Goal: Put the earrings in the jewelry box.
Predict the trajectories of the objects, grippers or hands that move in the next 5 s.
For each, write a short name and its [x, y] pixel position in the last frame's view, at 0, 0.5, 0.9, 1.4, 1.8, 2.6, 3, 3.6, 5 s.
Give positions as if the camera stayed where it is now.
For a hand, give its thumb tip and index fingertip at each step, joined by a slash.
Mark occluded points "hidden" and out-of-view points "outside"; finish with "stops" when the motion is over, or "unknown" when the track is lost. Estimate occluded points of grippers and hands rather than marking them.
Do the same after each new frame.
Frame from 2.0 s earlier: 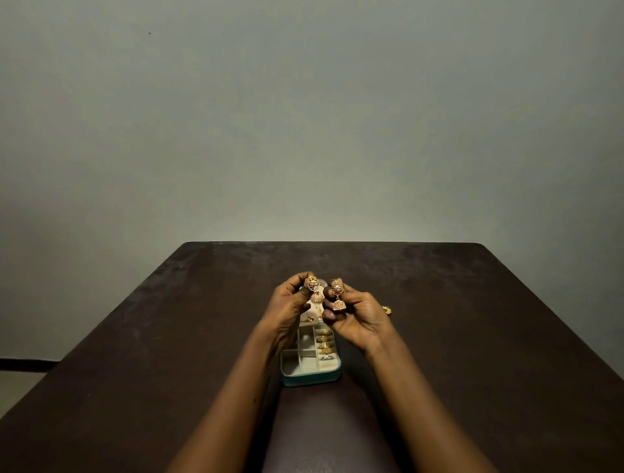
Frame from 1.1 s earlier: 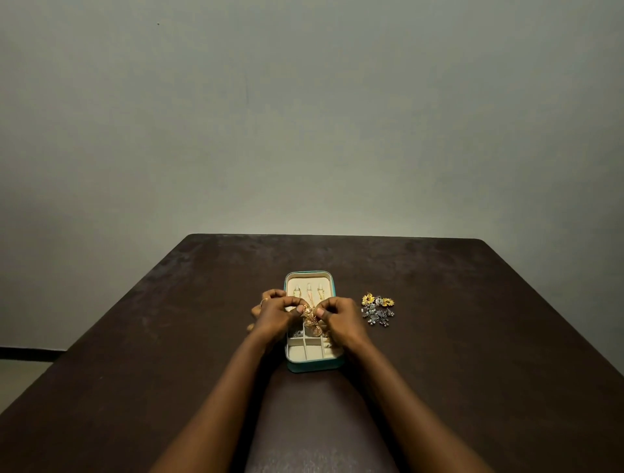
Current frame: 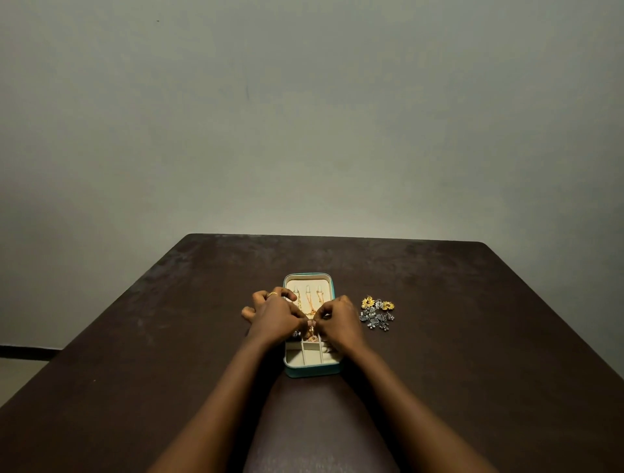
gold earring with green beads: [368, 303] [368, 303] [368, 303] [368, 303] [367, 301] [374, 289] [369, 284] [340, 282] [293, 332]
gold earring with green beads: [387, 306] [387, 306] [387, 306] [387, 306] [384, 306] [399, 292] [410, 287] [368, 282] [307, 341]
left hand: [311, 319]/[307, 318] [308, 314]/[308, 314] [336, 303]/[331, 300] [363, 287]/[370, 284] [367, 289]/[367, 286] [371, 284]/[375, 286] [366, 280]/[372, 276] [342, 286]/[346, 275] [285, 325]/[291, 327]
right hand: [313, 320]/[315, 320] [317, 320]/[311, 316] [356, 306]/[348, 302] [396, 298]/[392, 293] [380, 304]/[381, 298] [402, 292]/[403, 289] [402, 299]/[405, 282] [359, 282]/[363, 274] [308, 332]/[309, 335]

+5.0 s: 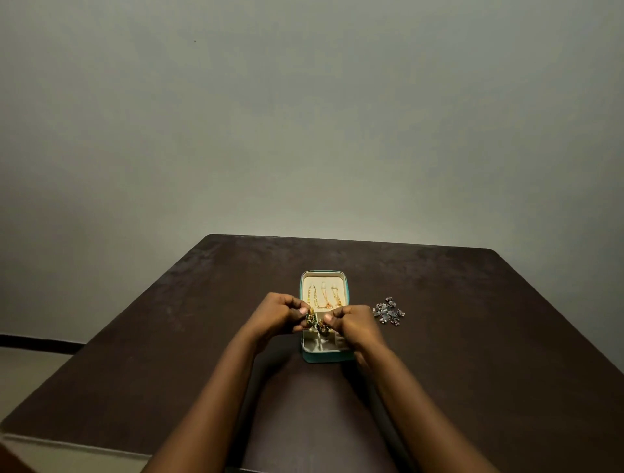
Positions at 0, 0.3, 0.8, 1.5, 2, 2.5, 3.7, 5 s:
gold earring with green beads: [310, 321] [309, 329] [306, 336] [309, 340] hidden hidden hidden hidden
gold earring with green beads: [324, 328] [315, 336] [313, 342] [313, 343] hidden hidden hidden hidden
silver dangling earring: hidden hidden hidden hidden hidden [377, 311] [379, 306] [365, 276]
silver dangling earring: hidden hidden hidden hidden hidden [397, 314] [405, 304] [412, 276]
left hand: [303, 314]/[309, 315] [299, 323]/[303, 326] [303, 330]/[306, 327] [303, 334]/[308, 328] [345, 310]/[346, 305] [363, 308]/[368, 301] [372, 311]/[380, 306] [362, 263]/[368, 265]
right hand: [324, 321]/[326, 323] [312, 329]/[314, 330] [311, 330]/[313, 335] [314, 336]/[316, 335] [360, 321]/[349, 318] [411, 314]/[408, 309] [404, 299]/[405, 295] [407, 274]/[409, 269]

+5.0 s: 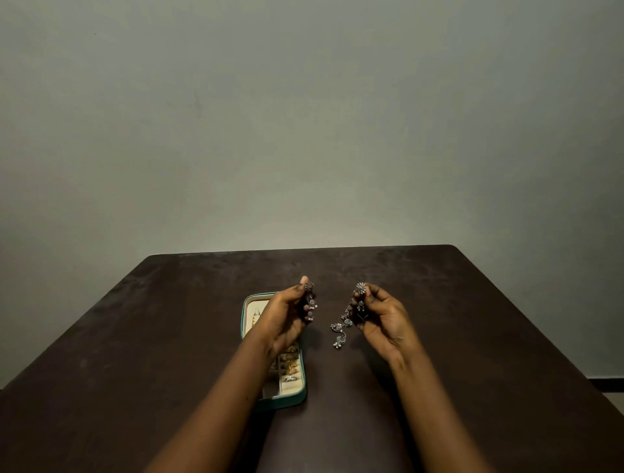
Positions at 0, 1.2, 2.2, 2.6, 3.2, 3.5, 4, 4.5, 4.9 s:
silver dangling earring: [310, 300] [315, 306] [325, 330] [325, 326] [318, 311] [325, 300] [325, 294] [328, 303] [316, 301]
silver dangling earring: [361, 297] [347, 304] [352, 325] [354, 331] [358, 341] stops
silver dangling earring: [338, 335] [338, 335] [338, 335] [337, 334] [341, 310] [346, 293] [344, 287] [333, 304] [343, 303]
left hand: [307, 285]/[311, 287] [315, 294]/[319, 296] [326, 308]/[326, 320] [317, 312]/[323, 317] [317, 297]/[324, 302] [322, 291]/[328, 293] [322, 281]/[327, 285] [326, 285]/[335, 287] [317, 294]/[323, 290]
right hand: [358, 292]/[358, 287] [347, 296]/[344, 295] [352, 321]/[354, 326] [342, 327]/[335, 319] [347, 298]/[346, 295] [350, 288]/[347, 283] [346, 285]/[343, 278] [338, 288]/[334, 287] [342, 296]/[339, 288]

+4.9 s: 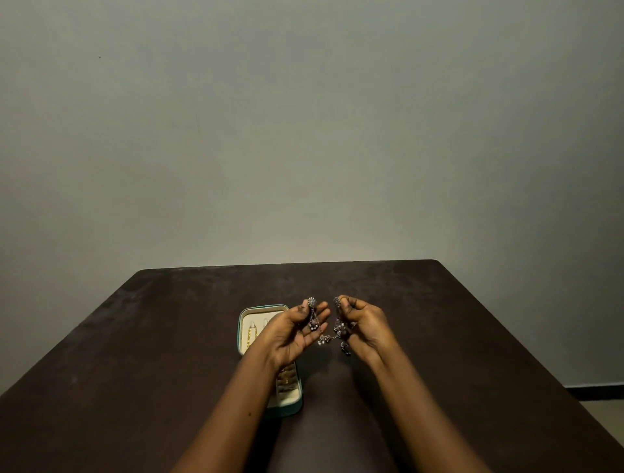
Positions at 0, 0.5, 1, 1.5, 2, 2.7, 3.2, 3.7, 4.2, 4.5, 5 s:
silver dangling earring: [312, 313] [324, 318] [298, 322] [257, 343] [256, 363] [268, 377] [267, 389] [269, 394] stops
silver dangling earring: [338, 314] [335, 317] [314, 322] [279, 349] [265, 383] [271, 396] stops
left hand: [313, 306]/[319, 302] [321, 305]/[330, 303] [296, 308]/[299, 303] [263, 330]/[271, 327] [256, 346]/[261, 342] [268, 356]/[275, 357] [263, 365]/[269, 371] [264, 386]/[252, 374] [262, 392]/[261, 385] [278, 361]/[277, 360] [316, 325]/[324, 320]
right hand: [336, 308]/[334, 300] [335, 307]/[334, 300] [315, 312]/[318, 303] [282, 336]/[282, 331] [272, 368]/[266, 367] [277, 387]/[273, 373] [288, 379]/[282, 373] [289, 381]/[283, 375] [290, 380]/[286, 374] [298, 377]/[294, 371] [347, 339]/[347, 339]

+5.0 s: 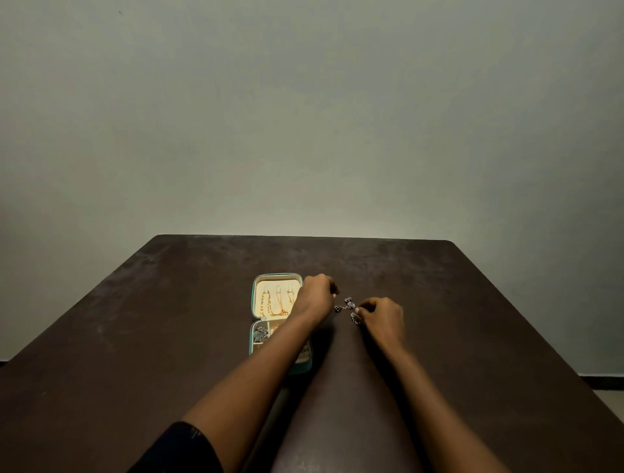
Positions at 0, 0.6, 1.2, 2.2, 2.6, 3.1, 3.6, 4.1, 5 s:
silver dangling earring: [357, 317] [362, 310] [372, 301] [344, 279] [324, 281] [303, 289] [282, 329] [282, 341] [287, 348]
silver dangling earring: [345, 305] [351, 304] [354, 298] [325, 275] [306, 279] [288, 289] [272, 324] [276, 334] [278, 346]
left hand: [328, 294]/[335, 290] [346, 298]/[351, 297] [351, 284]/[351, 285] [323, 267]/[327, 263] [303, 281]/[311, 274] [287, 282]/[292, 281] [270, 315]/[273, 310] [270, 326]/[274, 323] [270, 340]/[270, 338]
right hand: [357, 309]/[357, 309] [363, 301]/[363, 309] [377, 290]/[377, 285] [339, 280]/[344, 266] [317, 281]/[319, 268] [296, 284]/[296, 273] [282, 327]/[274, 324] [286, 334]/[278, 335] [290, 346]/[285, 339]

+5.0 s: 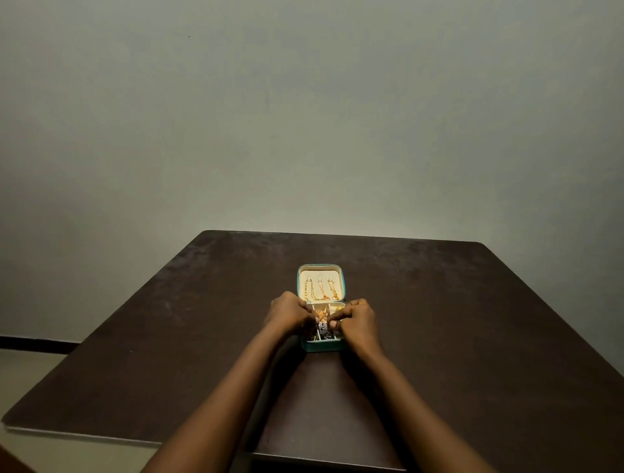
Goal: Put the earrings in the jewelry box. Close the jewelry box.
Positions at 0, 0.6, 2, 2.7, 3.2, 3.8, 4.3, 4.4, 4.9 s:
teal jewelry box: [323, 312] [323, 312] [323, 312] [323, 312] [325, 305] [327, 311] [326, 324] stops
left hand: [316, 319]/[316, 318] [319, 319]/[317, 314] [316, 321]/[301, 311] [298, 280]/[303, 289] [302, 274]/[306, 273] [300, 286]/[305, 271] [298, 311]/[306, 293] [300, 314]/[307, 296] [295, 319]/[306, 307]
right hand: [333, 326]/[328, 320] [346, 317]/[339, 312] [342, 320]/[337, 312] [345, 283]/[337, 287] [346, 279]/[343, 273] [351, 290]/[345, 276] [352, 310]/[343, 292] [354, 314]/[344, 298] [361, 327]/[347, 312]

